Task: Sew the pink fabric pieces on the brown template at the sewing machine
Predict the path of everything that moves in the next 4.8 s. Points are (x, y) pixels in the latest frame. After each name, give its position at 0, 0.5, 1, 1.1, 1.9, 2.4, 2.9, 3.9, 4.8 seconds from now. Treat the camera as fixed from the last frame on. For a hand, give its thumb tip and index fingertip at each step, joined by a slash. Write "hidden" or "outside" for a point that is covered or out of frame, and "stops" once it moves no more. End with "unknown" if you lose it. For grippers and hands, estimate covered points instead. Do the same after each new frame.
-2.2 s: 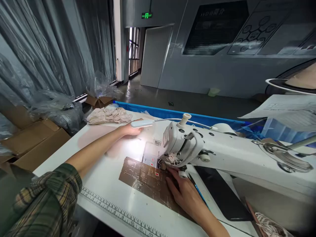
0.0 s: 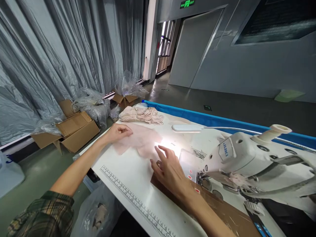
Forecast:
sheer pink fabric piece: (129, 140) (134, 164) (171, 200) (177, 208) outside (196, 205) (201, 211) (203, 210) (197, 207)
left hand: (133, 134)/(131, 136) (127, 180)/(127, 180) (134, 149)/(134, 145) (139, 155)/(139, 149) (176, 233)/(168, 221) (186, 174)/(179, 173) (186, 165)/(176, 165) (192, 174)/(191, 175) (188, 178)/(184, 185)
right hand: (157, 158)/(155, 148) (155, 170)/(149, 168) (176, 217)/(178, 228) (184, 225)/(184, 235) outside (205, 196)/(206, 198) (219, 190)/(211, 197) unknown

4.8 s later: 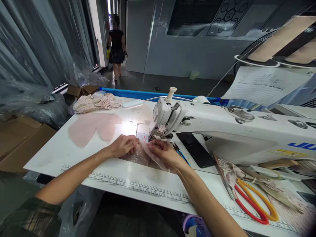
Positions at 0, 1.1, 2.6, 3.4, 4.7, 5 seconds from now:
left hand: (139, 139)/(140, 146) (139, 147)/(135, 135) (138, 146)/(134, 135) (137, 140)/(134, 133) (147, 148)/(150, 140) (147, 148)/(150, 141)
right hand: (147, 144)/(148, 145) (153, 154)/(146, 149) (155, 161)/(146, 157) (154, 161)/(146, 157) (154, 154)/(148, 149) (154, 154)/(148, 149)

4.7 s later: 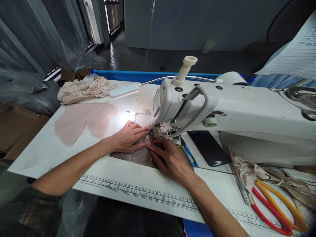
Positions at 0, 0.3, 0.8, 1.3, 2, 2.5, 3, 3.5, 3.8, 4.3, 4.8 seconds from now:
sheer pink fabric piece: (142, 151) (142, 151) (141, 151) (144, 152) (143, 149) (149, 148) (144, 148) (148, 150) (147, 150) (146, 146) (146, 150)
left hand: (145, 144)/(149, 134) (146, 144)/(149, 134) (146, 145)/(148, 134) (144, 150)/(147, 146) (145, 145)/(147, 136) (139, 156)/(139, 154) (140, 149)/(139, 149) (143, 153)/(144, 154) (144, 156)/(145, 156) (142, 146)/(143, 146) (142, 155)/(143, 155)
right hand: (153, 152)/(146, 146) (153, 152)/(146, 146) (153, 151)/(146, 146) (153, 151)/(147, 144) (154, 150)/(148, 142) (164, 141)/(157, 142) (148, 158)/(146, 152) unknown

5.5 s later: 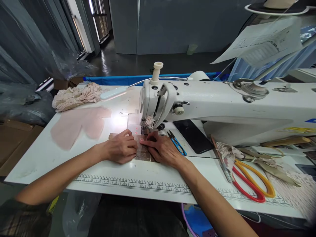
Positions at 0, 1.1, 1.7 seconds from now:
left hand: (136, 152)/(134, 154) (135, 156)/(137, 147) (136, 150)/(140, 138)

